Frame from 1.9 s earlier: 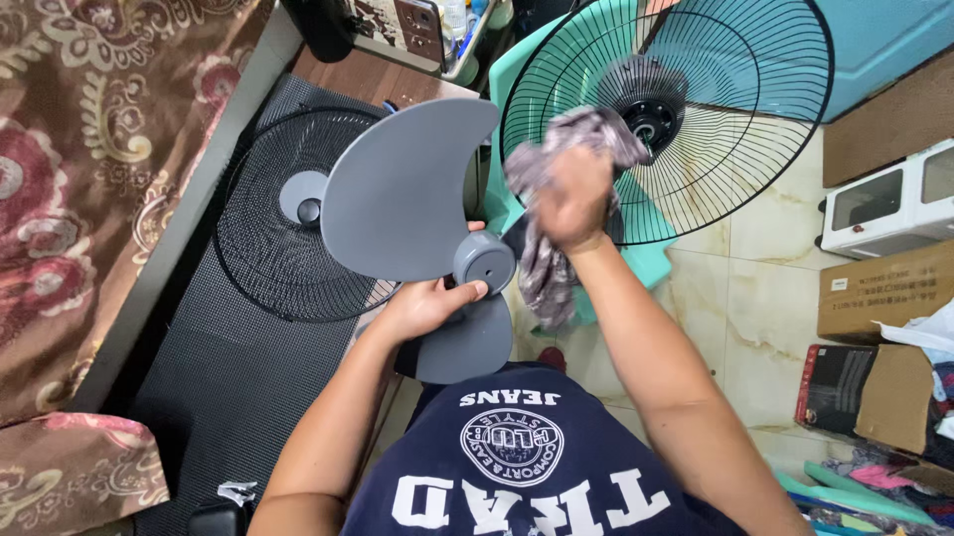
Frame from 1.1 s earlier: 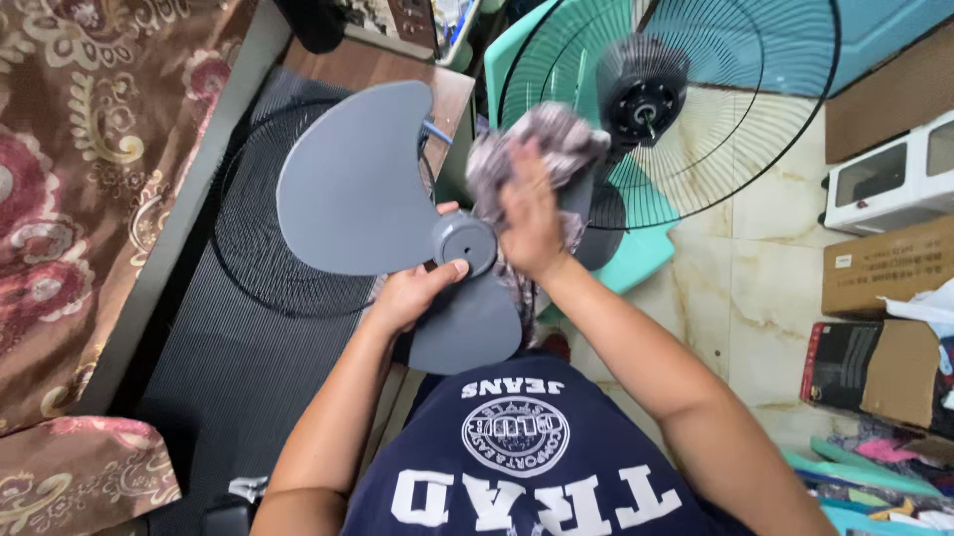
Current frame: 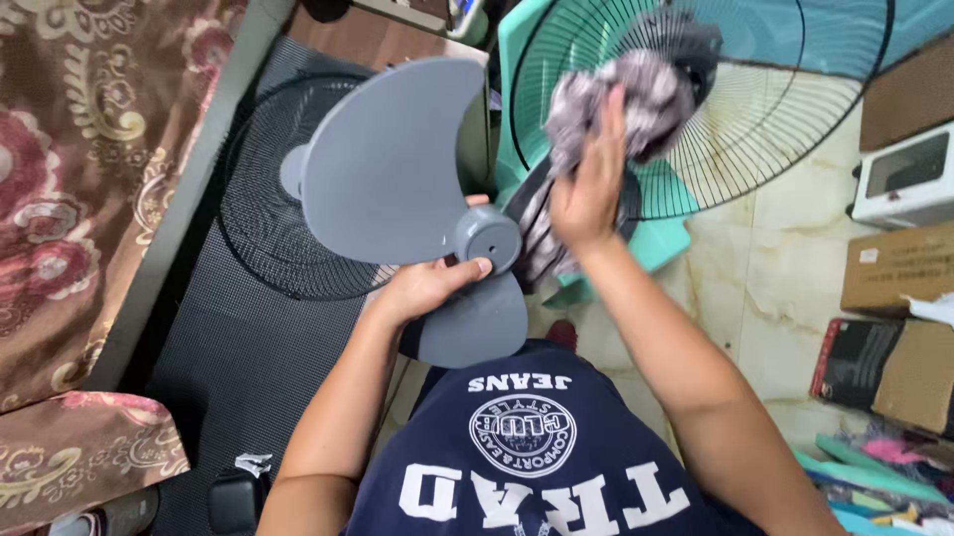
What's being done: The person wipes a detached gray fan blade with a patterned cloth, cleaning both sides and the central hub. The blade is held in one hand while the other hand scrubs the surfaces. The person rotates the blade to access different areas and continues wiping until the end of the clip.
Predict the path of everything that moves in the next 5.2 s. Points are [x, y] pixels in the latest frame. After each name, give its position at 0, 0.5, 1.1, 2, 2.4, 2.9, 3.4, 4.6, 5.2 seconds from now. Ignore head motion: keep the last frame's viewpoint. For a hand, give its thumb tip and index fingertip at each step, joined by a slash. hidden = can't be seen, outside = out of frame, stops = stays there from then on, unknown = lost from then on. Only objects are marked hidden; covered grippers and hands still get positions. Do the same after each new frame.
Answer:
gray three-blade fan propeller: [481, 238] [482, 238] [481, 235] [473, 247] [468, 250] [468, 250] [467, 251] [466, 253] [448, 234]
purple-gray patterned cloth: [604, 127] [559, 154] [555, 158] [540, 169] [555, 191] [562, 175] [561, 171] [559, 171] [531, 168]
left hand: [485, 270]/[483, 203] [484, 268]/[482, 204] [484, 268]/[481, 204] [478, 273]/[472, 240] [471, 280]/[468, 216] [469, 281]/[463, 220] [469, 282]/[461, 218] [471, 286]/[463, 219] [453, 265]/[441, 202]
right hand: [559, 162]/[569, 127] [532, 200]/[521, 170] [547, 176]/[551, 133] [518, 218]/[494, 208] [539, 167]/[545, 147] [557, 140]/[569, 121] [564, 125]/[582, 107] [552, 155]/[581, 127] [500, 221]/[496, 190]

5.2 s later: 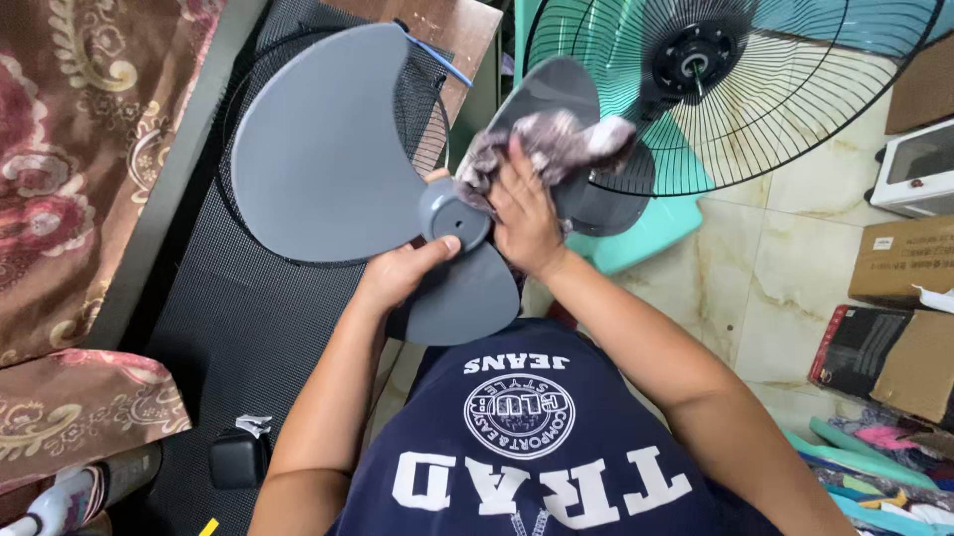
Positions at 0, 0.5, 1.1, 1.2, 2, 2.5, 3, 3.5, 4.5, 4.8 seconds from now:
purple-gray patterned cloth: [544, 149] [551, 187] [502, 199] [503, 201] [490, 208] [500, 203] [490, 205] [521, 132] [515, 143] [512, 153]
left hand: [455, 247]/[446, 179] [459, 244]/[441, 179] [463, 249]/[438, 180] [464, 248]/[434, 181] [468, 251]/[442, 179] [466, 247]/[435, 174] [473, 249]/[453, 175] [467, 235]/[449, 160] [446, 227]/[432, 164] [448, 220]/[432, 162]
right hand: [507, 203]/[505, 171] [504, 221]/[496, 191] [508, 220]/[498, 188] [511, 219]/[501, 197] [498, 233]/[492, 204] [497, 227]/[499, 201] [503, 225]/[499, 201] [536, 156]/[537, 111] [526, 156]/[534, 137] [504, 201]/[493, 168]

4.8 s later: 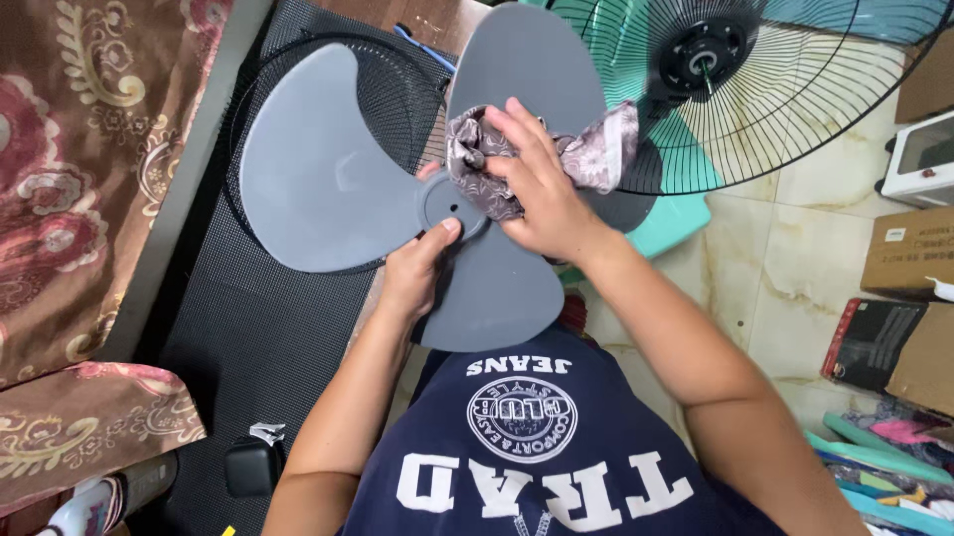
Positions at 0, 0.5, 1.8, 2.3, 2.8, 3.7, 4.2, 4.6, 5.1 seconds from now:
gray three-blade fan propeller: [449, 205] [464, 206] [477, 200] [480, 207] [479, 235] [479, 278] [484, 270] [493, 281] [495, 287]
purple-gray patterned cloth: [514, 156] [570, 150] [573, 139] [560, 148] [594, 178] [543, 206] [576, 222] [560, 185] [550, 201]
left hand: [453, 226]/[435, 168] [462, 229]/[449, 170] [475, 230]/[461, 162] [484, 237]/[471, 168] [476, 265]/[477, 203] [498, 222]/[498, 219] [470, 210]/[472, 197] [488, 223]/[489, 209] [500, 241]/[502, 221]
right hand: [507, 204]/[496, 173] [551, 152]/[537, 112] [548, 169]/[597, 100] [560, 179]/[558, 117] [551, 165]/[594, 110] [519, 142]/[539, 138] [602, 135]/[628, 119] [488, 160]/[504, 148] [540, 162]/[541, 152]

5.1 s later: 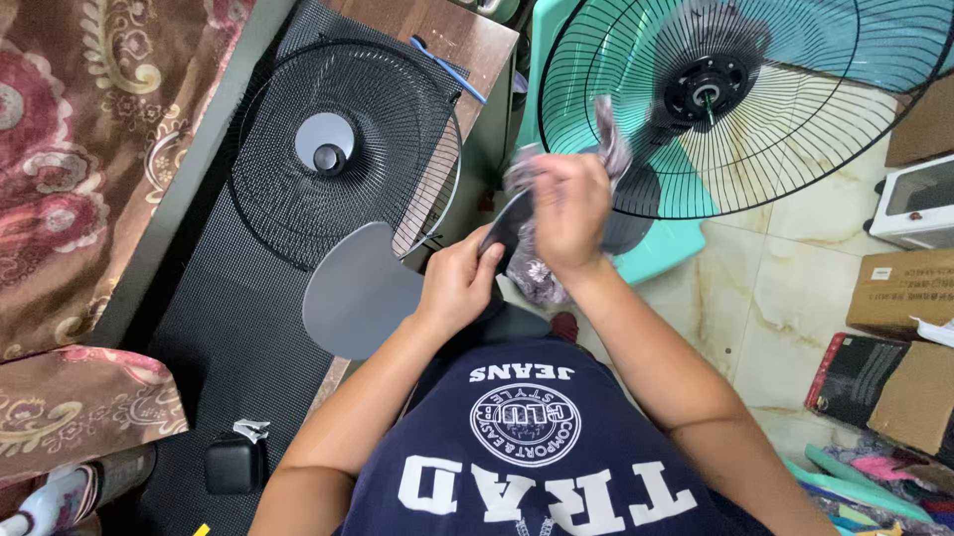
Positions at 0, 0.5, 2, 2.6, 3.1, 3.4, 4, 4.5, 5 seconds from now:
gray three-blade fan propeller: [489, 290] [486, 295] [458, 274] [463, 276] [452, 277] [443, 274] [438, 280] [446, 285] [473, 271]
purple-gray patterned cloth: [549, 208] [550, 231] [566, 140] [523, 131] [520, 135] [525, 164] [492, 197] [501, 211] [556, 156]
left hand: [497, 246]/[500, 226] [487, 250]/[490, 225] [409, 207]/[416, 192] [403, 204]/[425, 185] [391, 203]/[419, 183] [378, 203]/[411, 205] [363, 196]/[412, 194] [373, 197]/[424, 194] [404, 197]/[448, 195]
right hand: [542, 170]/[543, 160] [585, 154]/[575, 153] [620, 115]/[647, 97] [480, 169]/[482, 133] [464, 171]/[469, 139] [481, 189]/[451, 179] [443, 245]/[417, 237] [448, 260]/[425, 252] [473, 177]/[446, 161]

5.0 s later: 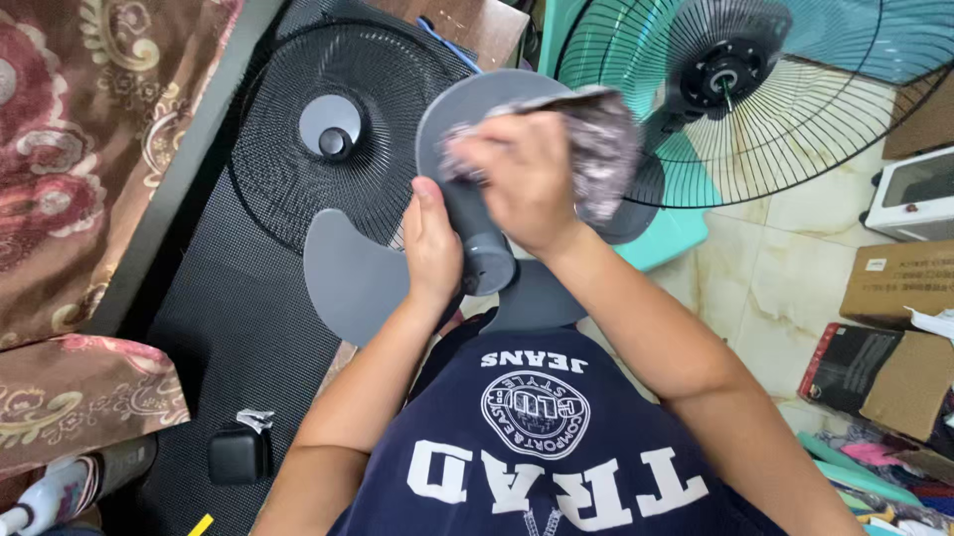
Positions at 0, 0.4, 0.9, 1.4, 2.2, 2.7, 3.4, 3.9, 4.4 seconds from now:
gray three-blade fan propeller: [486, 262] [491, 264] [489, 262] [496, 263] [522, 275] [518, 272] [527, 273] [525, 273] [511, 272]
purple-gray patterned cloth: [574, 146] [571, 151] [563, 177] [570, 178] [613, 137] [603, 180] [631, 125] [622, 137] [618, 147]
left hand: [420, 186]/[462, 185] [429, 189]/[471, 180] [428, 175]/[473, 176] [432, 181]/[474, 173] [473, 204]/[516, 182] [460, 206]/[517, 158] [493, 203]/[523, 166] [480, 191]/[514, 165] [455, 190]/[478, 157]
right hand: [490, 166]/[465, 149] [513, 148]/[499, 131] [513, 182]/[492, 159] [527, 200]/[507, 172] [535, 155]/[526, 131] [524, 182]/[516, 153] [561, 121]/[567, 93] [564, 126]/[564, 93] [584, 137]/[599, 103]

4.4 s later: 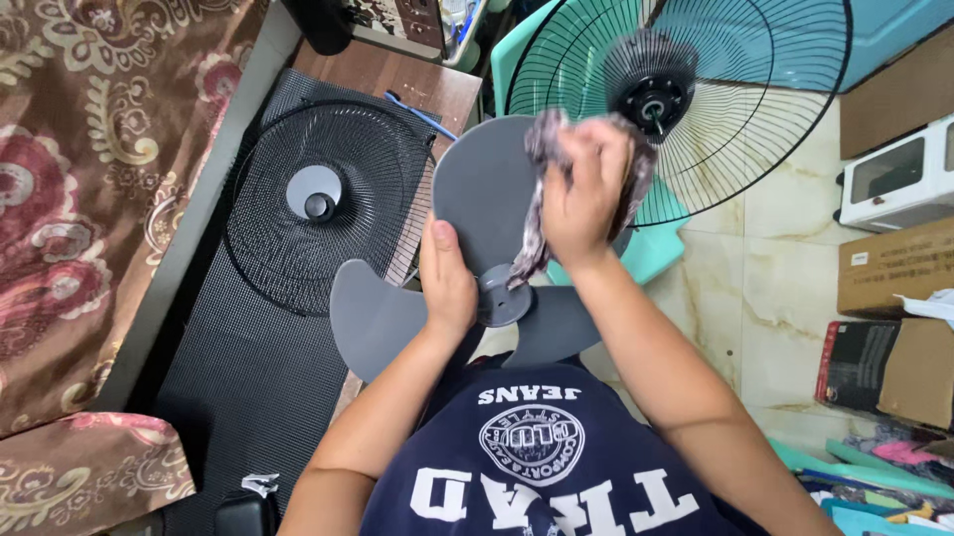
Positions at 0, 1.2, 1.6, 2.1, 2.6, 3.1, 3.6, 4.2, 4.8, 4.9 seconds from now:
gray three-blade fan propeller: [502, 295] [498, 311] [506, 317] [502, 304] [492, 298] [473, 292] [457, 280] [438, 282] stops
purple-gray patterned cloth: [581, 167] [521, 209] [524, 216] [556, 178] [556, 152] [502, 141] [483, 147] [474, 115] [467, 126] [469, 131]
left hand: [439, 226]/[457, 194] [422, 238]/[461, 221] [434, 244]/[467, 224] [427, 242]/[468, 235] [413, 244]/[455, 236] [393, 233]/[441, 229] [381, 217]/[435, 225] [368, 212]/[414, 235] [375, 211]/[420, 234] [374, 212]/[420, 226]
right hand: [550, 162]/[556, 131] [467, 232]/[437, 225] [468, 240]/[442, 231] [490, 189]/[464, 170] [507, 137]/[495, 109] [464, 136]/[435, 111] [433, 163]/[403, 135] [438, 116]/[425, 83] [451, 112]/[459, 71] [458, 135]/[470, 91]

